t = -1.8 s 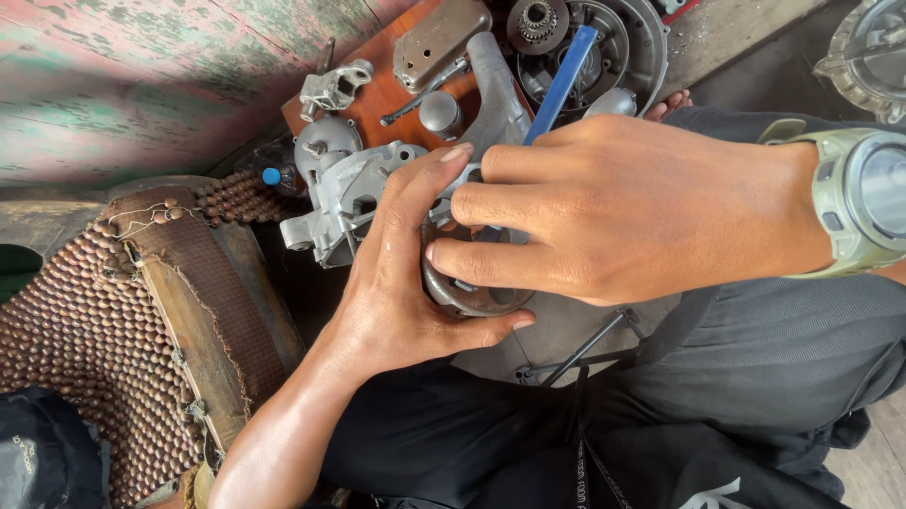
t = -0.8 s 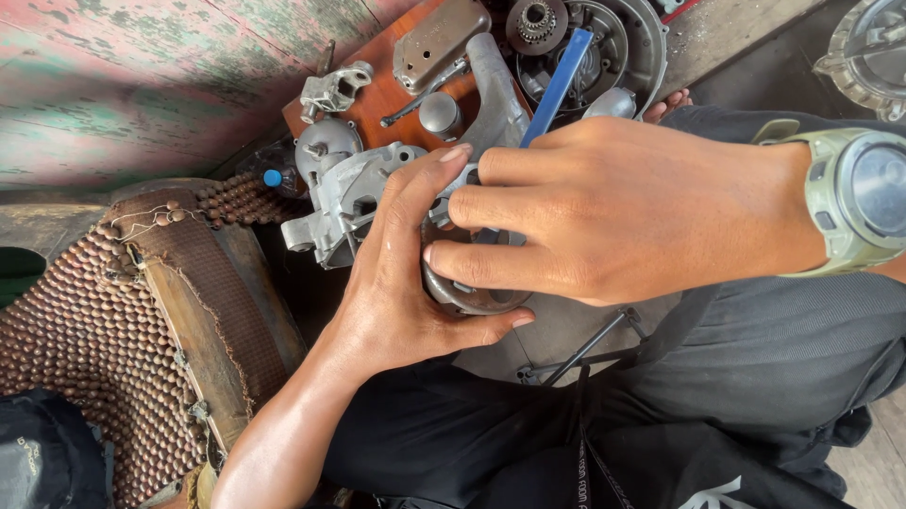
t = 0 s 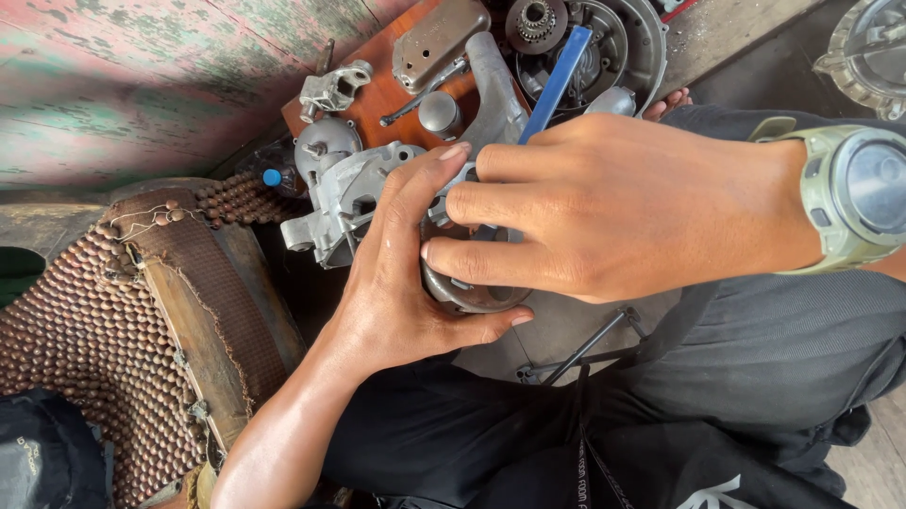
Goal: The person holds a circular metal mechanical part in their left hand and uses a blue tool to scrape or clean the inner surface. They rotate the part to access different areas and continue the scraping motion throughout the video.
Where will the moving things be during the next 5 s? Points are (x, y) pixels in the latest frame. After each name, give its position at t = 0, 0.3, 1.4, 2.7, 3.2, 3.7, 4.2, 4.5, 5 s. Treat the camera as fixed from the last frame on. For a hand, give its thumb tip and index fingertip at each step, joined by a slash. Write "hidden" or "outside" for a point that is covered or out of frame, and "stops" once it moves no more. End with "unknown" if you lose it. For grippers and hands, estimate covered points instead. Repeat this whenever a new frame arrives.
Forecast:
right hand: (492, 231)/(463, 247) (491, 233)/(462, 248) (490, 234)/(464, 247) (491, 239)/(467, 249) (498, 242)/(470, 257) (501, 239)/(473, 254) (490, 267)/(467, 266) (481, 269)/(461, 265) (493, 251)/(474, 261)

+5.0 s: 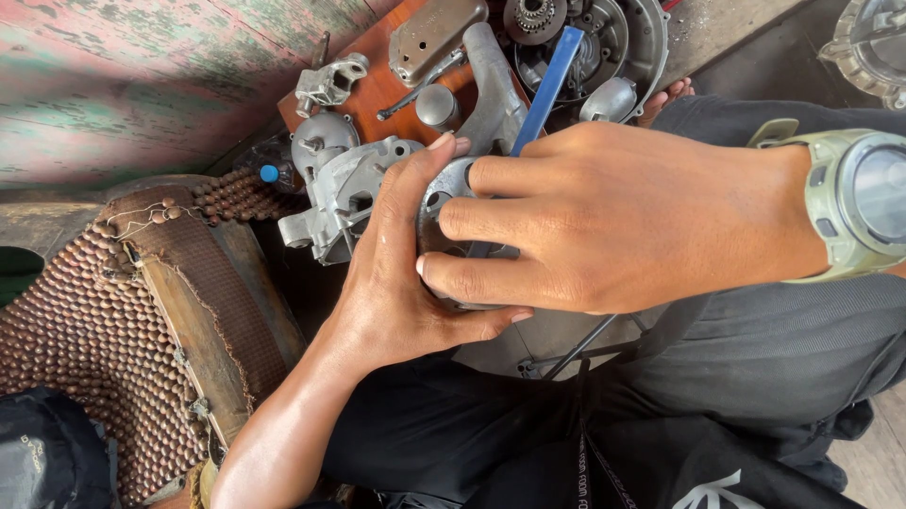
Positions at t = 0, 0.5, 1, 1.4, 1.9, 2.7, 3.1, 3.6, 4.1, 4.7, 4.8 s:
right hand: (489, 248)/(469, 259) (481, 265)/(453, 274) (483, 258)/(459, 262) (482, 258)/(454, 268) (482, 265)/(457, 271) (483, 263)/(454, 262) (481, 261)/(459, 262) (470, 278)/(464, 269) (480, 263)/(461, 268) stops

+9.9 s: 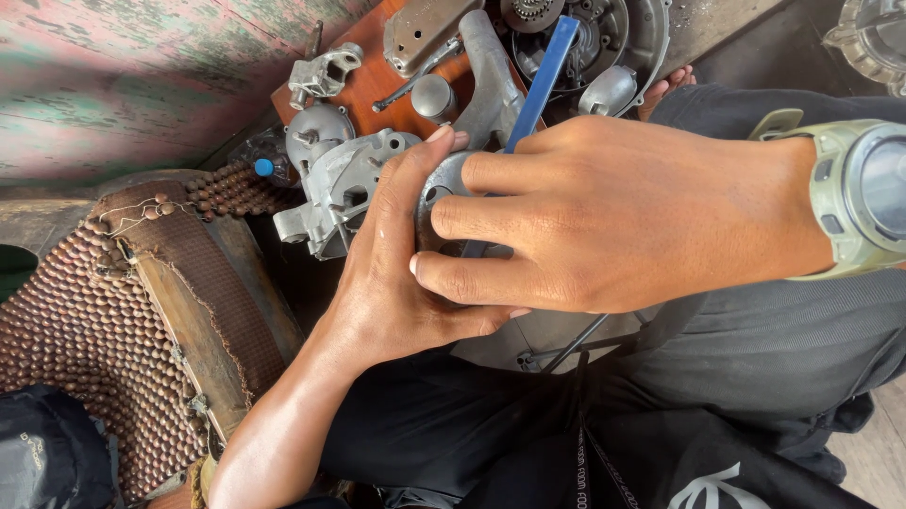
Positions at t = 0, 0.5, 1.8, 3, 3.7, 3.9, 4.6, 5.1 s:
blue-handled scraping tool: (521, 130) (521, 130) (526, 121) (531, 109) (532, 104) (529, 116) (529, 110) (532, 105)
right hand: (481, 253)/(449, 256) (485, 252)/(451, 257) (484, 244)/(455, 248) (483, 230)/(461, 244) (480, 228)/(458, 236) (473, 260)/(457, 250) (482, 238)/(456, 244) (485, 224)/(463, 237)

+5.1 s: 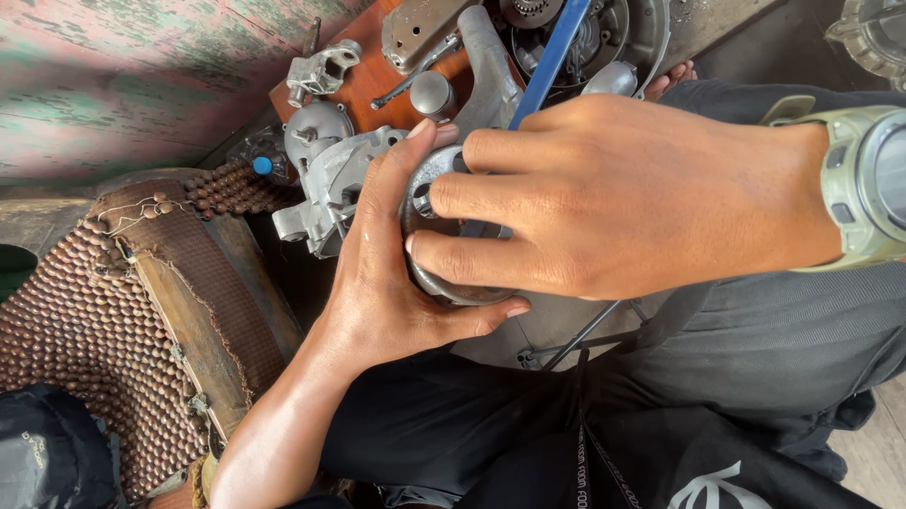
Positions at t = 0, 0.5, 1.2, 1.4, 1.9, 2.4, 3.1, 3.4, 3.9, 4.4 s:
round metal drum with holes: (470, 225) (469, 224) (466, 224) (469, 226) (467, 223) (462, 222) (459, 221) (465, 221) (459, 219) (452, 217)
blue-handled scraping tool: (529, 103) (533, 94) (533, 89) (532, 102) (534, 93) (534, 89) stops
left hand: (524, 307)/(421, 131) (526, 309)/(420, 133) (522, 306)/(414, 129) (524, 306)/(424, 134) (523, 306)/(418, 129) (518, 305)/(406, 129) (517, 308)/(401, 124) (520, 303)/(409, 128) (517, 304)/(403, 124) (513, 307)/(392, 121)
right hand: (482, 223)/(460, 237) (484, 215)/(454, 227) (484, 208)/(449, 221) (482, 226)/(456, 237) (491, 218)/(444, 226) (486, 217)/(444, 225) (484, 207)/(440, 223) (483, 212)/(447, 225) (484, 208)/(444, 218) (479, 206)/(443, 218)

